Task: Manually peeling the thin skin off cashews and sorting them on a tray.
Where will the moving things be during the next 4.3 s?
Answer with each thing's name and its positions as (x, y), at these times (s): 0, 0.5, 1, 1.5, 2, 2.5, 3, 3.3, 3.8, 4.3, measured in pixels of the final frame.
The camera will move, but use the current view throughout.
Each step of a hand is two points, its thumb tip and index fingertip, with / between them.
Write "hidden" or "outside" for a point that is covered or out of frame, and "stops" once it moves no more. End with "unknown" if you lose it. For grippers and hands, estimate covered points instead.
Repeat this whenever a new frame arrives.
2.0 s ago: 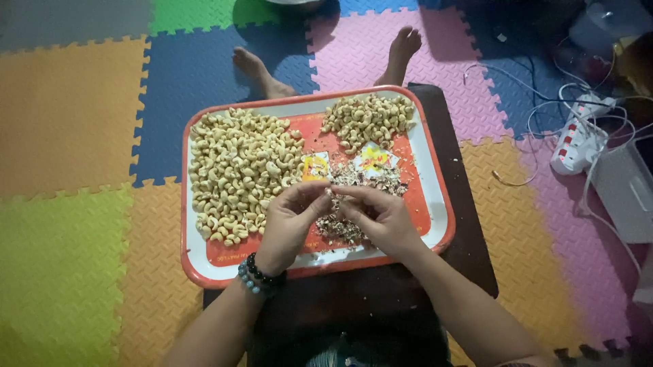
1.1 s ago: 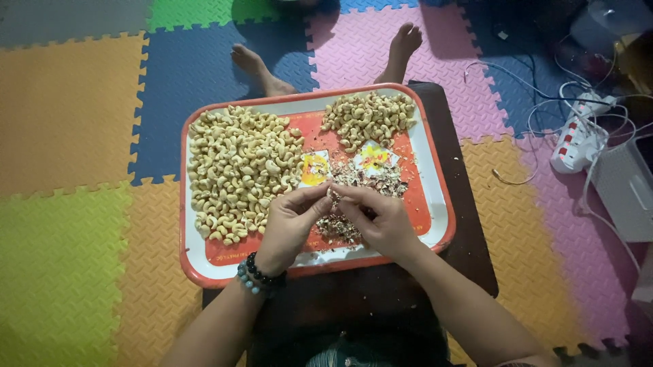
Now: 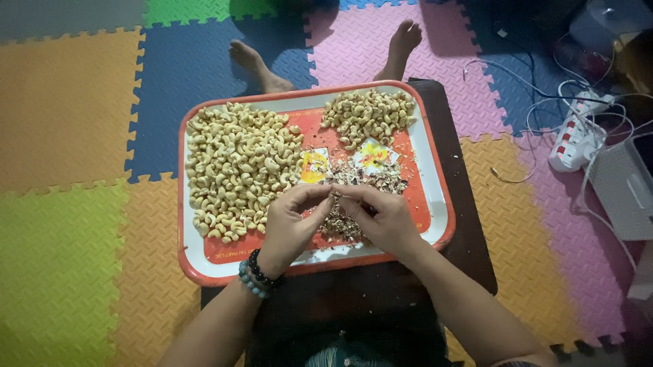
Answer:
small peeling knife: hidden hidden hidden hidden hidden (360, 180) (357, 175) (372, 159) (345, 187) (341, 192)
left hand: (333, 201)/(332, 190) (336, 203)/(332, 190) (335, 199)/(335, 190) (336, 197)/(338, 191) (338, 201)/(330, 191) (285, 177)/(292, 167) (324, 130)/(322, 124) (327, 133)/(335, 121) (334, 192)/(335, 171) (336, 198)/(333, 180)
right hand: (343, 202)/(336, 187) (348, 199)/(337, 183) (347, 196)/(340, 189) (342, 197)/(336, 191) (347, 201)/(337, 186) (361, 188)/(353, 180) (364, 183)/(356, 172) (376, 175)/(373, 151) (350, 195)/(342, 179) (346, 195)/(337, 187)

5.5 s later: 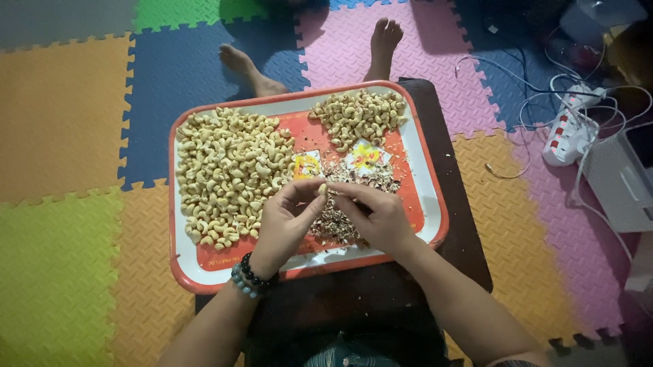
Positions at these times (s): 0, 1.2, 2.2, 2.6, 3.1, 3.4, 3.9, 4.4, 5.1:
left hand: (327, 198)/(325, 180) (321, 191)/(324, 179) (328, 200)/(327, 188) (326, 202)/(325, 189) (326, 203)/(324, 189) (317, 189)/(323, 175) (326, 196)/(329, 186) (264, 139)/(262, 124) (311, 127)/(304, 117)

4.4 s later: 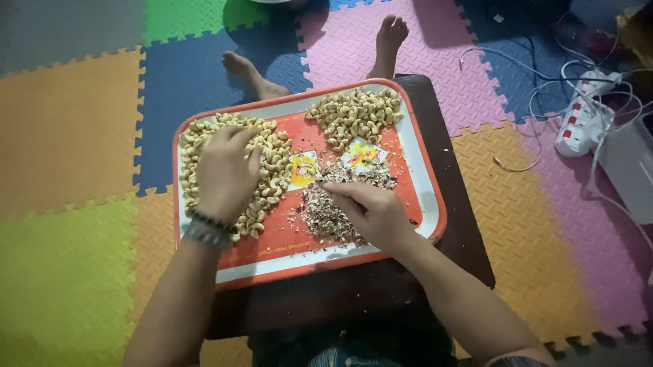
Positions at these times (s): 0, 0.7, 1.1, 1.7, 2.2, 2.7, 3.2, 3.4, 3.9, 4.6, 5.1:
cashew nut: hidden hidden (324, 166) (324, 188) (323, 187) (322, 189) (323, 190) (325, 192) (326, 194) (330, 203) (326, 201)
small peeling knife: (321, 185) (325, 184) (341, 173) hidden hidden hidden hidden hidden hidden hidden hidden
left hand: (260, 146)/(258, 131) (310, 131)/(303, 121) (318, 167)/(324, 161) (327, 196)/(328, 188) (323, 193)/(328, 185) (324, 194)/(329, 189) (325, 197)/(328, 189) (327, 200)/(329, 191) (322, 199)/(327, 191) (328, 208)/(331, 199) (322, 206)/(328, 195)
right hand: (336, 194)/(327, 188) (340, 194)/(329, 186) (346, 188)/(337, 167) (335, 193)/(323, 182) (340, 196)/(332, 182) (334, 197)/(325, 185) (333, 199)/(324, 181) (335, 195)/(324, 186) (342, 203)/(334, 185) (336, 209)/(330, 196) (346, 196)/(338, 187)

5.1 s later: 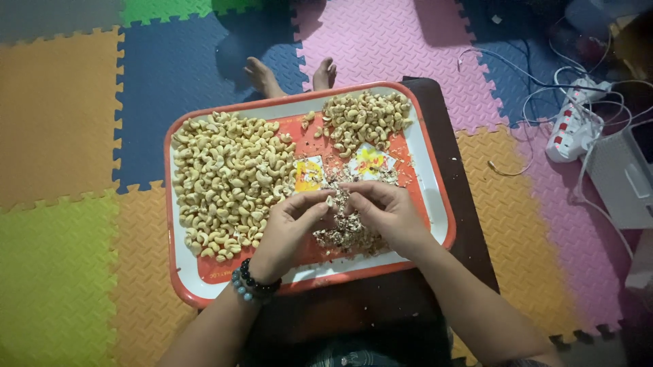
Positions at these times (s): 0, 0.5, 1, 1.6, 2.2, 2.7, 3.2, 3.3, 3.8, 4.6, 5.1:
small peeling knife: hidden (339, 187) (346, 181) (349, 174) (336, 189) (333, 198) stops
left hand: (327, 206)/(332, 195) (318, 195)/(331, 189) (272, 170)/(272, 167) (303, 113)/(303, 115) (319, 189)/(325, 174) (317, 195)/(321, 185) (315, 194)/(320, 184) (317, 193)/(321, 185) (318, 196)/(322, 186) (322, 197)/(325, 186) (324, 200)/(324, 185)
right hand: (351, 197)/(342, 187) (349, 202)/(341, 184) (352, 194)/(344, 174) (357, 189)/(348, 170) (348, 203)/(337, 183) (340, 207)/(330, 195) stops

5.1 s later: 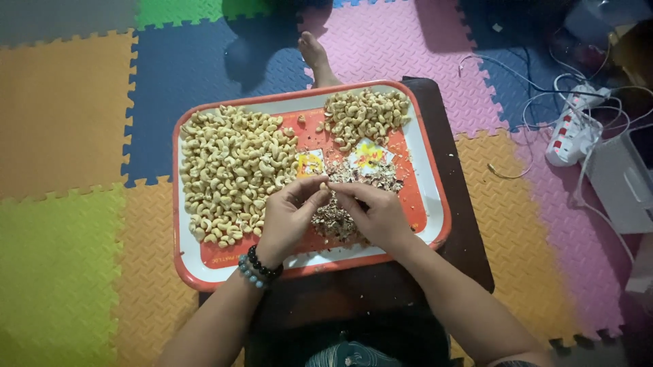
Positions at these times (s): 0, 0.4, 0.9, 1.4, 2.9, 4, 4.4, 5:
cashew nut: (301, 119) (301, 119) (301, 119) (301, 119) (301, 119) (301, 119) (301, 119) (328, 142)
small peeling knife: (333, 189) (333, 189) hidden hidden hidden (341, 177) (348, 171) (354, 163)
left hand: (324, 193)/(325, 178) (325, 194)/(327, 180) (323, 191)/(324, 176) (325, 194)/(325, 180) (321, 188)/(326, 176) (307, 183)/(314, 170) (279, 133)/(279, 119) (323, 139)/(327, 129)
right hand: (342, 195)/(333, 186) (341, 195)/(333, 186) (344, 191)/(335, 177) (340, 197)/(331, 182) (354, 185)/(345, 171) (351, 188)/(341, 174) (358, 184)/(351, 169) (363, 176)/(352, 161)

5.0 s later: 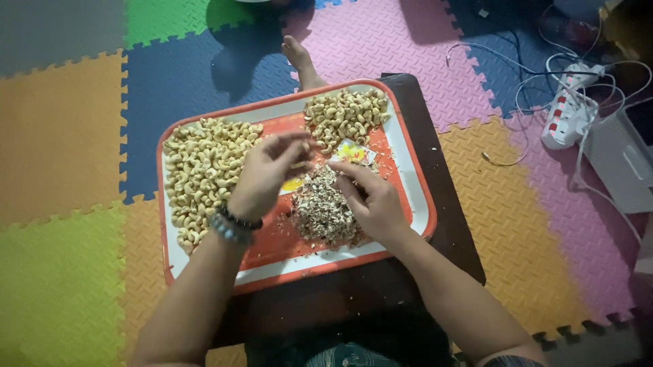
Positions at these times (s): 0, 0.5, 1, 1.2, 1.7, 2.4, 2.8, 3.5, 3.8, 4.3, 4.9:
cashew nut: (306, 146) (304, 188) (301, 189) (300, 189) (302, 188) (300, 191) stops
small peeling knife: (331, 166) (314, 187) (311, 192) (310, 192) (310, 192) (310, 193) (311, 196) (310, 181) (312, 196) (314, 196) (312, 191)
left hand: (301, 144)/(306, 133) (305, 194)/(307, 178) (305, 196)/(302, 179) (306, 195)/(303, 180) (304, 194)/(302, 178) (305, 195)/(301, 180) (312, 202)/(305, 185) (307, 198)/(303, 180) (310, 201)/(306, 186) (313, 205)/(304, 183) (305, 198)/(305, 181)
right hand: (341, 178)/(328, 164) (323, 194)/(310, 178) (320, 200)/(309, 189) (322, 198)/(309, 188) (322, 200)/(312, 187) (318, 200)/(308, 190) (315, 203)/(308, 195) (323, 199)/(313, 181) (319, 201)/(308, 191) stops

